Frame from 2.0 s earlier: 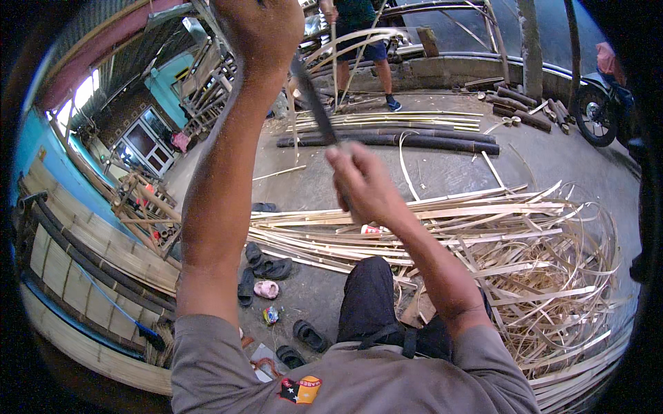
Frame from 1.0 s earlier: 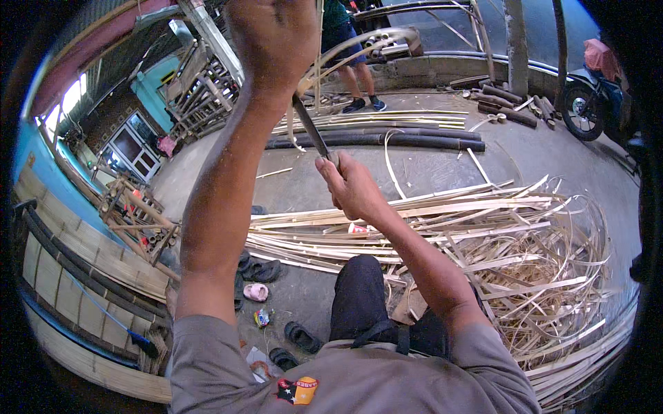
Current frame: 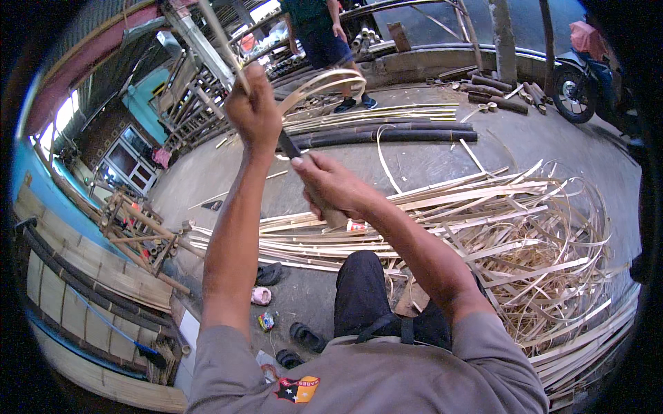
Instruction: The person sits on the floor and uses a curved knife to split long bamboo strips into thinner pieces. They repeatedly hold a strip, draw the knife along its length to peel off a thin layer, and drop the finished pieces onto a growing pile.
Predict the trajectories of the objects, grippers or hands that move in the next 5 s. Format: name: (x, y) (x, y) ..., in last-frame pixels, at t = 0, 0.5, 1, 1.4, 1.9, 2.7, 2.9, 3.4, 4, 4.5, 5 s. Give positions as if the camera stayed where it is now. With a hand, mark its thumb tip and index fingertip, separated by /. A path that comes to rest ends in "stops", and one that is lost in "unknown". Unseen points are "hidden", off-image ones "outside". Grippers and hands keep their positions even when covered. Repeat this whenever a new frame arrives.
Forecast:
curved knife with wooden handle: (298, 164) (239, 194) (248, 183) (225, 128) (378, 124) (386, 117) (334, 141) (361, 123) (347, 138) (352, 127) (412, 120)
long bamboo strip: (249, 93) (183, 201) (175, 236) (164, 140) (203, 120) (252, 86) (289, 74) (303, 62) (295, 52) (337, 70) (374, 80)
left hand: (259, 65)/(265, 91) (155, 180)/(188, 189) (114, 238)/(149, 242) (97, 46)/(140, 70) (142, 91)/(178, 101) (216, 38)/(240, 67) (270, 18)/(282, 52) outside/(293, 33) outside/(291, 32) outside (357, 40)/(381, 78)
right hand: (294, 161)/(302, 176) (222, 196)/(225, 180) (256, 197)/(253, 195) (210, 126)/(210, 133) (375, 119)/(366, 125) (384, 120)/(376, 121) (329, 153)/(339, 123) (357, 129)/(361, 144) (338, 143)/(342, 132) (334, 113)/(338, 116) (398, 129)/(398, 134)

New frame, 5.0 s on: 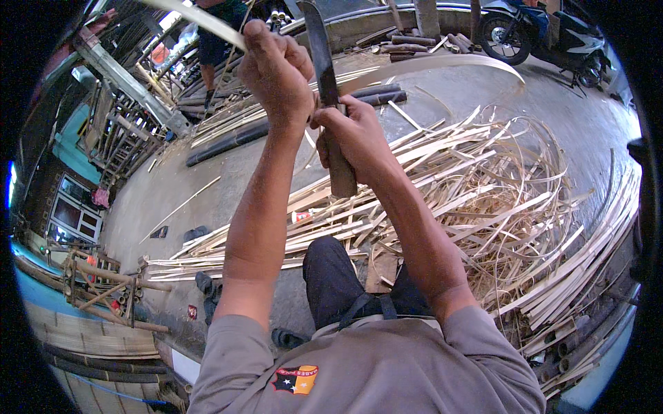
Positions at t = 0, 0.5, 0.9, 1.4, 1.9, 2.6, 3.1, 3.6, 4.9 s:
curved knife with wooden handle: (329, 98) (389, 113) (417, 119) (235, 135) (323, 137) (363, 111) (242, 226) (219, 171) (231, 249)
long bamboo strip: (275, 64) (226, 93) (189, 113) (189, 115) (276, 148) (213, 122) (180, 186) (149, 205) (142, 219)
left hand: (247, 23)/(283, 61) (186, 74)/(222, 91) (145, 99)/(175, 109) outside outside/(286, 37) (127, 83)/(166, 106) (132, 82)/(150, 115) (84, 159)/(114, 175) (89, 181)/(119, 199)
right hand: (315, 113)/(317, 117) (383, 121)/(374, 114) (411, 123)/(395, 112) (227, 147)/(233, 148) (291, 116)/(292, 129) (352, 140)/(340, 135) (246, 237)/(245, 211) (220, 196)/(231, 209) (233, 258)/(254, 262)

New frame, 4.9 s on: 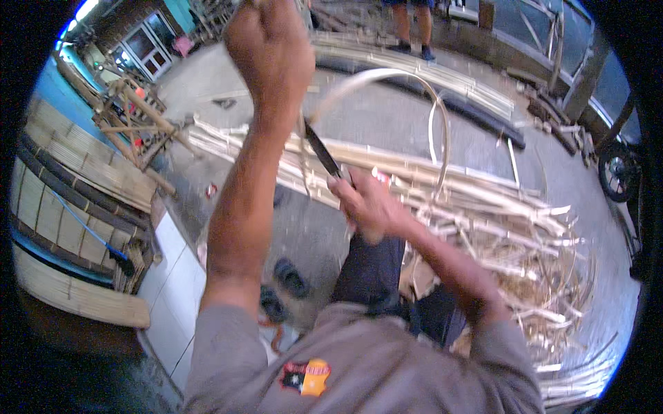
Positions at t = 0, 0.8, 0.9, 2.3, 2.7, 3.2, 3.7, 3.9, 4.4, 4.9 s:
curved knife with wooden handle: (334, 171) (331, 159) (346, 133) (358, 140) (376, 131) (400, 127) (371, 152) (378, 146) (381, 164) (361, 181)
long bamboo strip: (285, 72) (284, 81) (287, 78) (334, 65) (344, 67) (300, 82) (357, 99) (360, 101) (321, 123) (368, 143)
left hand: outside/(270, 30) outside/(264, 32) outside/(264, 29) outside (353, 21)/(346, 59) (279, 37)/(309, 77) (368, 30)/(359, 64) (370, 73)/(372, 102) (317, 90)/(327, 111) (401, 68)/(391, 95)
right hand: (331, 181)/(346, 199) (330, 175)/(344, 191) (347, 137)/(356, 160) (353, 154)/(362, 164) (365, 137)/(371, 131) (386, 132)/(381, 131) (362, 158)/(363, 160) (370, 149)/(374, 155) (376, 177)/(377, 176) (359, 187)/(367, 177)

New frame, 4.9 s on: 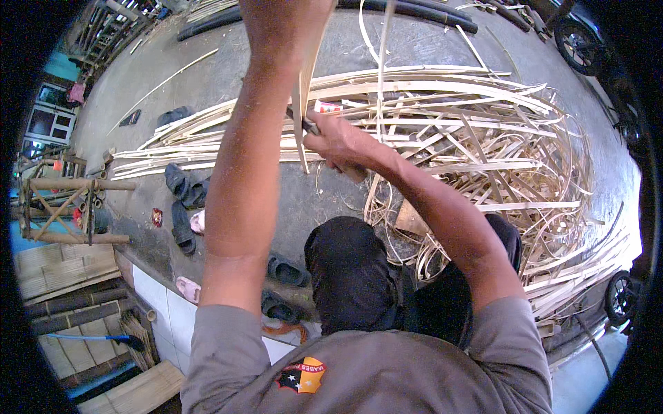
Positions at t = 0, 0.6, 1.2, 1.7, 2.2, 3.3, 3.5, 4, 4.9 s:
curved knife with wooden handle: (309, 126) (315, 80) (312, 156) (301, 160) (309, 177) (338, 193) stops
long bamboo strip: (296, 62) (250, 79) (249, 80) (206, 141) (246, 130) (495, 107) (506, 89) (502, 105) (604, 171)
thin bamboo strip: hidden hidden hidden hidden (321, 80) (543, 152) (576, 183) (599, 301) (559, 308)
left hand: outside (231, 45)/(271, 70) (243, 48)/(264, 86) (175, 110)/(208, 133) (260, 101)/(265, 100) (449, 172)/(445, 134) (426, 157)/(444, 137) (428, 153)/(434, 136) (586, 176)/(592, 168)
right hand: (308, 133)/(313, 115) (323, 101)/(330, 116) (312, 165)/(328, 159) (313, 178)/(325, 168) (312, 185)/(322, 177) (412, 181)/(401, 180) (498, 212)/(487, 199) (594, 311)/(590, 301) (515, 320)/(510, 319)

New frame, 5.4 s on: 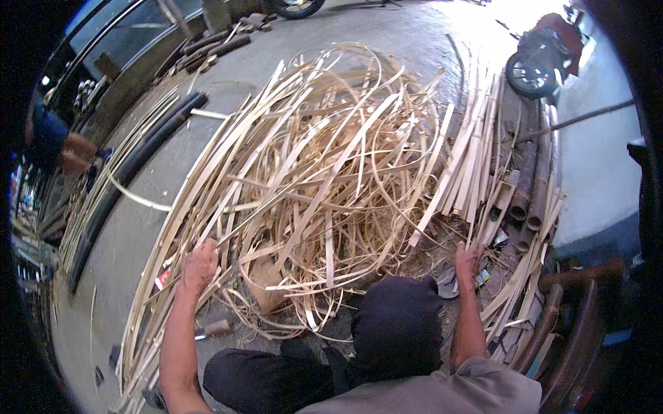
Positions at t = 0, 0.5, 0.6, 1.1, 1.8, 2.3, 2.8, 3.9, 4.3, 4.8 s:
curved knife with wooden handle: (207, 332) (207, 332) (207, 332) (204, 333) (322, 236) (223, 143) (397, 176) (296, 155) (225, 279) (200, 304)
long bamboo strip: (271, 197) (234, 228) (229, 231) (255, 246) (247, 226) (254, 233) (221, 248) hidden hidden hidden
left hand: (214, 250)/(213, 243) (203, 253)/(197, 254) (206, 253)/(199, 253) (240, 261)/(233, 263) (204, 266)/(194, 272) (213, 270)/(204, 275) (189, 293)/(183, 288) (199, 294)/(205, 300) (209, 305)/(212, 307) (210, 312)/(216, 314)
right hand: (461, 242)/(468, 241) (294, 316)/(284, 308) (277, 334)/(268, 327) (236, 330)/(230, 324) (339, 248)/(341, 224) (269, 179)/(279, 162) (413, 201)/(419, 202) (361, 196)/(361, 185) (266, 284)/(271, 279) (231, 303)/(225, 283)

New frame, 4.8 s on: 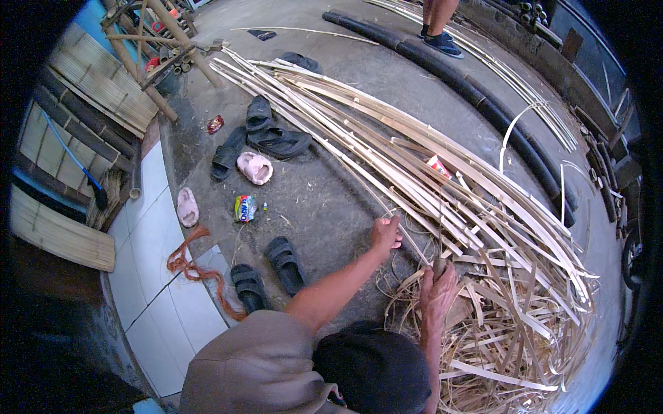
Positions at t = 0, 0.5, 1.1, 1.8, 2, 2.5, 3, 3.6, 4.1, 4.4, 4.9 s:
curved knife with wooden handle: (440, 246) (435, 246) (476, 266) (444, 293) (446, 300) (444, 301) (463, 297) (448, 287) (496, 310) (504, 312) (516, 368)
long bamboo strip: (357, 178) (368, 183) (375, 205) (473, 261) (505, 278) (503, 267) (463, 237) (365, 216) (376, 218) (375, 216) (420, 258)
left hand: (397, 219)/(392, 222) (418, 234)/(413, 242) (378, 195)/(393, 219) (495, 256)/(476, 274) (526, 277)/(500, 288) (520, 271)/(494, 277) (474, 184)/(465, 222) (355, 176)/(356, 184) (421, 278)/(405, 283) (478, 327)/(468, 323) (478, 328)/(468, 322)
right hand: (428, 270)/(449, 263) (428, 281)/(446, 274) (459, 289)/(451, 291) (422, 314)/(426, 317) (423, 320)/(425, 322) (424, 318)/(431, 316) (436, 313)/(437, 315) (425, 306)/(430, 305) (474, 326)/(477, 324) (484, 334)/(486, 333) (506, 374)/(499, 367)

